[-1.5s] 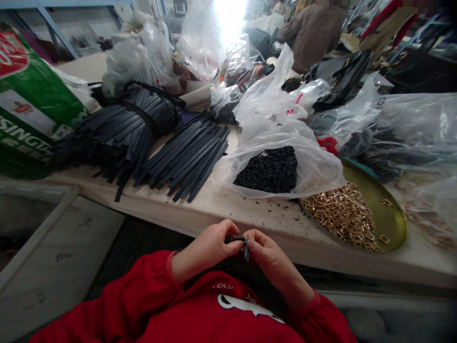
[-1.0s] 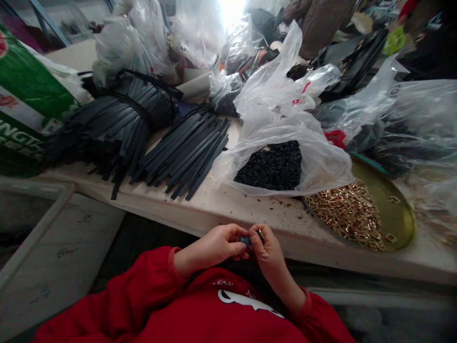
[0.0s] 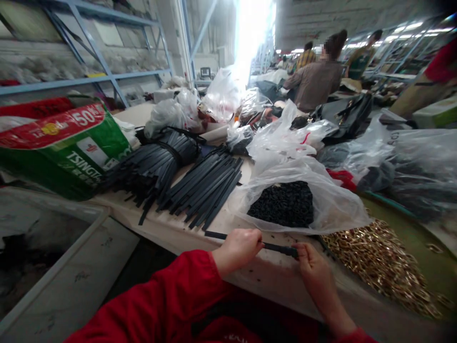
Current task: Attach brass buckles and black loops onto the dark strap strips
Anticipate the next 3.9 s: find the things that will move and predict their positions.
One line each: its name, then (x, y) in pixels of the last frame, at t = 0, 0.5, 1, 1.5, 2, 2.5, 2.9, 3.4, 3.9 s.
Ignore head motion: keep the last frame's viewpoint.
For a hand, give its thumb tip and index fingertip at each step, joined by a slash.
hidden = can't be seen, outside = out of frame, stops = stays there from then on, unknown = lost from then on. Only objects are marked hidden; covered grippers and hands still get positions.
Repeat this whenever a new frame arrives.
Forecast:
dark strap strip with brass buckle and loops: (263, 245) (258, 240) (256, 236) stops
dark strap strip: hidden (213, 206) (254, 234) (244, 263) (246, 252) (260, 248) (265, 256) (272, 260) (275, 259)
small black loop: hidden hidden hidden hidden (280, 216) (283, 241) (272, 253) hidden hidden
left hand: (263, 245)/(259, 245) (215, 187)/(214, 187) (249, 237)/(247, 254) (259, 247)/(267, 247) (259, 237)/(264, 241) (263, 243)/(266, 252) (262, 258)/(261, 271) (269, 261)/(270, 250) (275, 257)/(270, 269)
right hand: (299, 247)/(293, 250) (302, 244)/(304, 244) (310, 242)/(303, 234) (287, 209)/(283, 204) (282, 212)/(280, 209) (286, 238)/(282, 240) (277, 253)/(273, 244) (268, 262)/(268, 261) (349, 237)/(349, 236)

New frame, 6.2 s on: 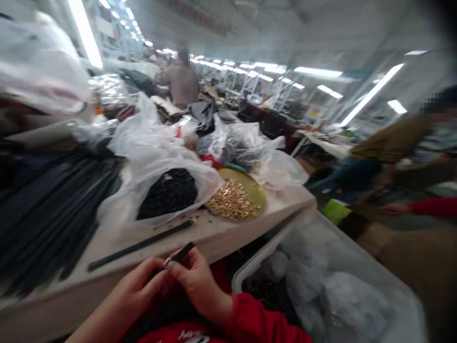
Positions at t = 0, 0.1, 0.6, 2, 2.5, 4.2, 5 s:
dark strap strip: (171, 260) (173, 264) (169, 274) (158, 254) (143, 238) (178, 249) (169, 299)
brass buckle: (167, 262) (167, 267) (162, 279) (152, 257) hidden hidden (165, 302)
small black loop: hidden hidden hidden (183, 205) (176, 203) (192, 245) (181, 286)
left hand: (174, 273)/(168, 282) (170, 276)/(166, 287) (165, 281)/(161, 289) (159, 256)/(163, 260) (149, 234)/(151, 240) (189, 247)/(187, 253) (163, 312)/(174, 287)
right hand: (173, 264)/(176, 260) (168, 272)/(171, 268) (170, 270)/(171, 277) (181, 210)/(182, 213) (174, 203)/(178, 207) (196, 247)/(194, 251) (177, 288)/(181, 279)

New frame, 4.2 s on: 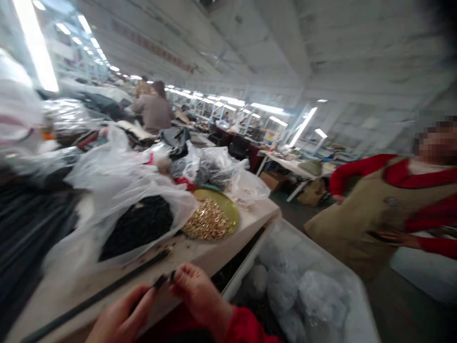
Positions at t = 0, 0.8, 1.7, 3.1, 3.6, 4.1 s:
dark strap strip: (156, 285) outside (130, 323) hidden hidden (166, 304)
small black loop: (172, 277) (160, 331) (143, 314) hidden hidden hidden
left hand: (168, 279)/(166, 288) outside/(152, 332) (142, 311)/(132, 321) unknown
right hand: (176, 277)/(173, 284) (156, 333)/(159, 323) (144, 309)/(150, 310) unknown

